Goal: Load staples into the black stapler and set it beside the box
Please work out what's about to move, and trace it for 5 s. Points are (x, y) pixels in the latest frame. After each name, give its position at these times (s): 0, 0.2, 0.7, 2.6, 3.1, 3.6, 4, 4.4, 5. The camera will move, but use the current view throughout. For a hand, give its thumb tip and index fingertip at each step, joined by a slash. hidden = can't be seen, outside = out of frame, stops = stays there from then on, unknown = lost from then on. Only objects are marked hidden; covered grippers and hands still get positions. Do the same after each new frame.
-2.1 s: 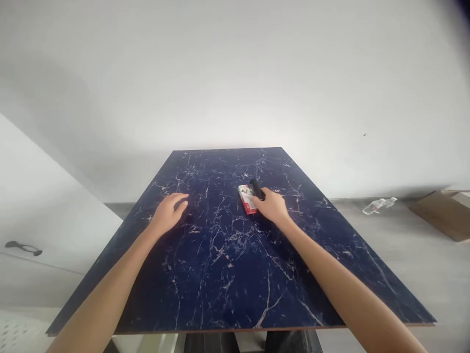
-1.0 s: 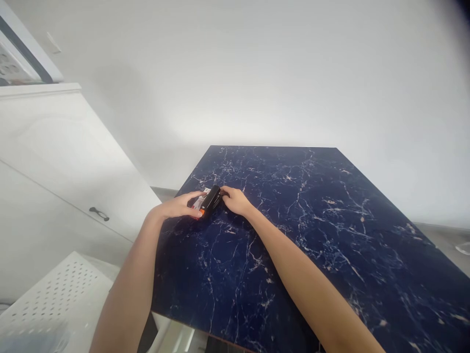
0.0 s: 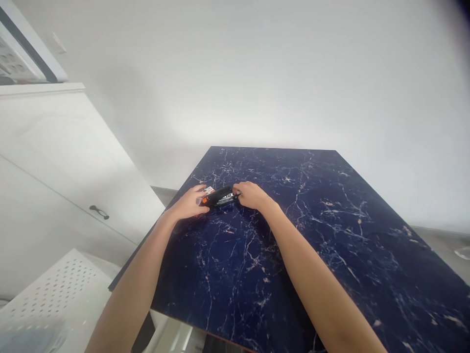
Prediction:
black stapler with orange button: (217, 197) (217, 195) (217, 195) (210, 184) (211, 184) (209, 186) (209, 186) (269, 211) (282, 218)
red and white staple box: (199, 202) hidden hidden (190, 209) hidden hidden hidden hidden (254, 230)
red and white staple box: hidden hidden hidden (222, 195) (222, 197) (222, 197) (221, 197) (277, 228) (290, 238)
small white box with picture: (209, 190) (208, 189) (208, 189) hidden hidden hidden hidden hidden (274, 209)
left hand: (209, 207)/(212, 197) (210, 207)/(211, 198) (213, 208)/(209, 202) (223, 196)/(217, 182) (208, 192)/(215, 182) (205, 185)/(205, 178) (212, 196)/(211, 181) (264, 223)/(275, 204) (264, 224)/(268, 214)

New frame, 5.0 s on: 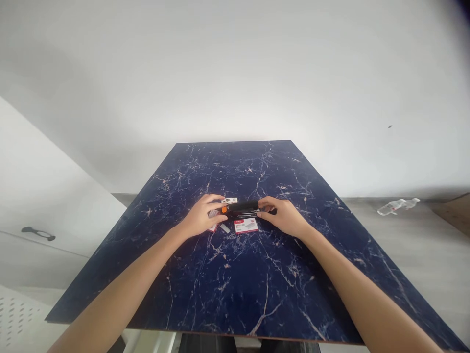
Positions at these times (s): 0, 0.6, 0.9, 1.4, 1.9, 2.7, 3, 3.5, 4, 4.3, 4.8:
red and white staple box: (213, 225) (213, 220) (213, 218) (213, 214) (213, 214) hidden hidden hidden hidden hidden hidden
silver strip of staples: (225, 228) (227, 231) (230, 230) (236, 228) (242, 226) (261, 208) (261, 207) (260, 209) (262, 208) (261, 209) hidden
left hand: (225, 216)/(229, 207) (225, 228)/(222, 232) (226, 233)/(227, 236) (235, 226)/(238, 228) (235, 224)/(238, 221) (220, 208)/(223, 207) (221, 208)/(224, 207) (226, 214)/(230, 207) stops
right hand: (261, 213)/(257, 207) (273, 201)/(276, 206) (273, 201)/(277, 208) (255, 219)/(254, 218) (243, 230)/(237, 223) (267, 208)/(262, 207) (268, 209)/(263, 207) (267, 210)/(262, 211) (274, 214)/(275, 214) (269, 218)/(271, 218) (262, 223)/(265, 222)

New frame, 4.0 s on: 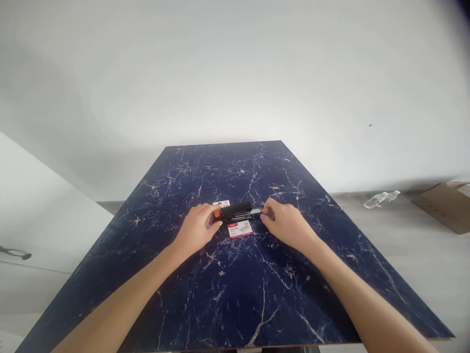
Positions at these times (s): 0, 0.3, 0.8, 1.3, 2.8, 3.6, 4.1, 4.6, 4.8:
red and white staple box: hidden hidden hidden hidden (218, 246) (217, 245) (218, 239) (222, 232) (222, 233)
red and white staple box: (239, 229) (239, 229) (239, 229) (239, 229) (247, 261) (219, 259) (219, 251) (221, 249) (222, 248)
left hand: (218, 221)/(220, 211) (218, 222)/(222, 211) (219, 220)/(221, 211) (221, 222)/(220, 213) (217, 253)/(228, 232) (213, 262)/(215, 238) (220, 255)/(216, 238) (226, 239)/(221, 229) (212, 211)/(218, 204)
right hand: (267, 216)/(268, 216) (263, 221)/(264, 220) (256, 226)/(258, 226) (253, 227)/(257, 228) (258, 277)/(245, 253) (237, 228)/(236, 212) (233, 233)/(233, 206) (236, 238)/(232, 214) (236, 235)/(232, 215)

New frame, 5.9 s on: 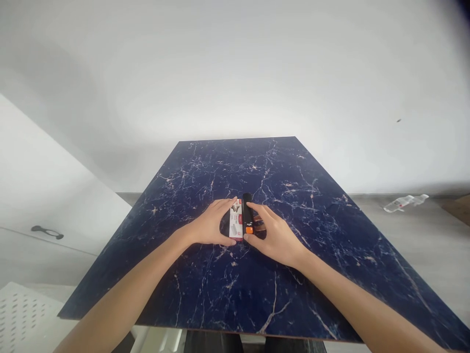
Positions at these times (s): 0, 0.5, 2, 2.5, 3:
black stapler with orange button: (248, 213) (248, 214) (250, 213) (250, 213) (258, 215)
red and white staple box: (236, 227) (236, 226) (238, 224) (238, 224) (246, 226)
small white box with picture: (236, 207) (236, 205) (238, 204) (238, 204) (246, 204)
left hand: (235, 244)/(239, 198) (237, 247)/(237, 199) (232, 231)/(228, 219) (225, 209)/(227, 201) (250, 243)/(255, 210)
right hand: (251, 234)/(247, 204) (257, 219)/(251, 199) (262, 218)/(254, 213) (260, 219)/(254, 205) (267, 212)/(255, 199)

